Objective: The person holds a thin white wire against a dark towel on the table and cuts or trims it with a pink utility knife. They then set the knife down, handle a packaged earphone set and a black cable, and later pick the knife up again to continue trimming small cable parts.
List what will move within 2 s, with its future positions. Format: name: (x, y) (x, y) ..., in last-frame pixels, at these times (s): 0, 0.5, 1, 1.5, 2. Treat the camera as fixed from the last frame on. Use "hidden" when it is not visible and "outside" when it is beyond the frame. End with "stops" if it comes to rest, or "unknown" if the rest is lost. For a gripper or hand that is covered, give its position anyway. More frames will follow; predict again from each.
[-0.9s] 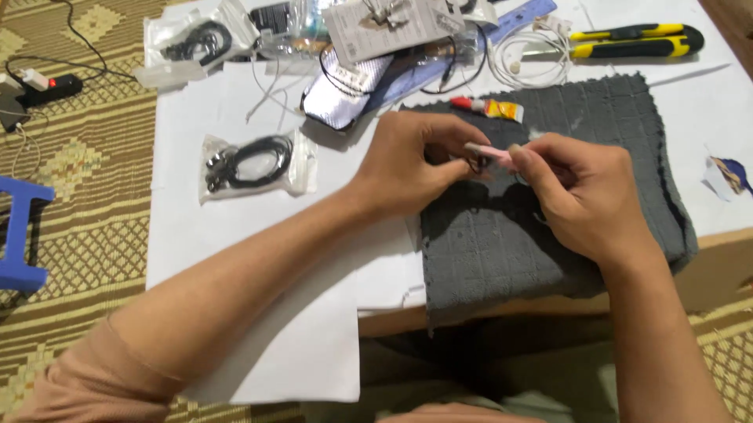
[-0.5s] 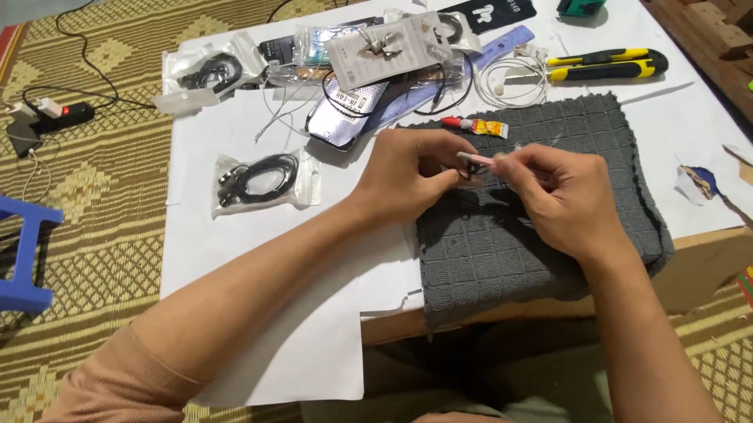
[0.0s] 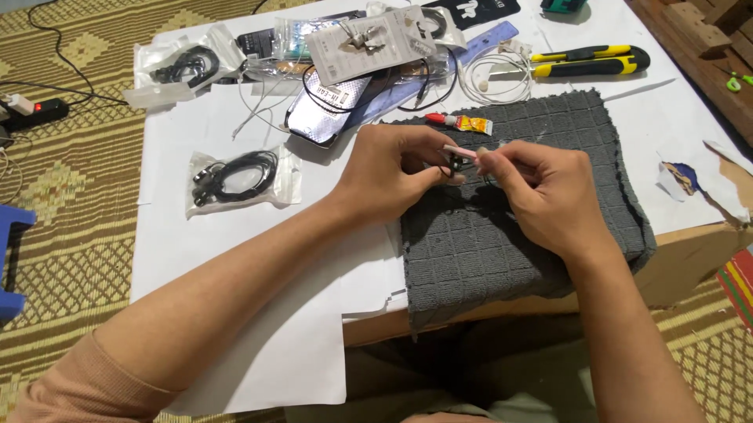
pink utility knife: (466, 153) (463, 159) (459, 169) (465, 157) (465, 159)

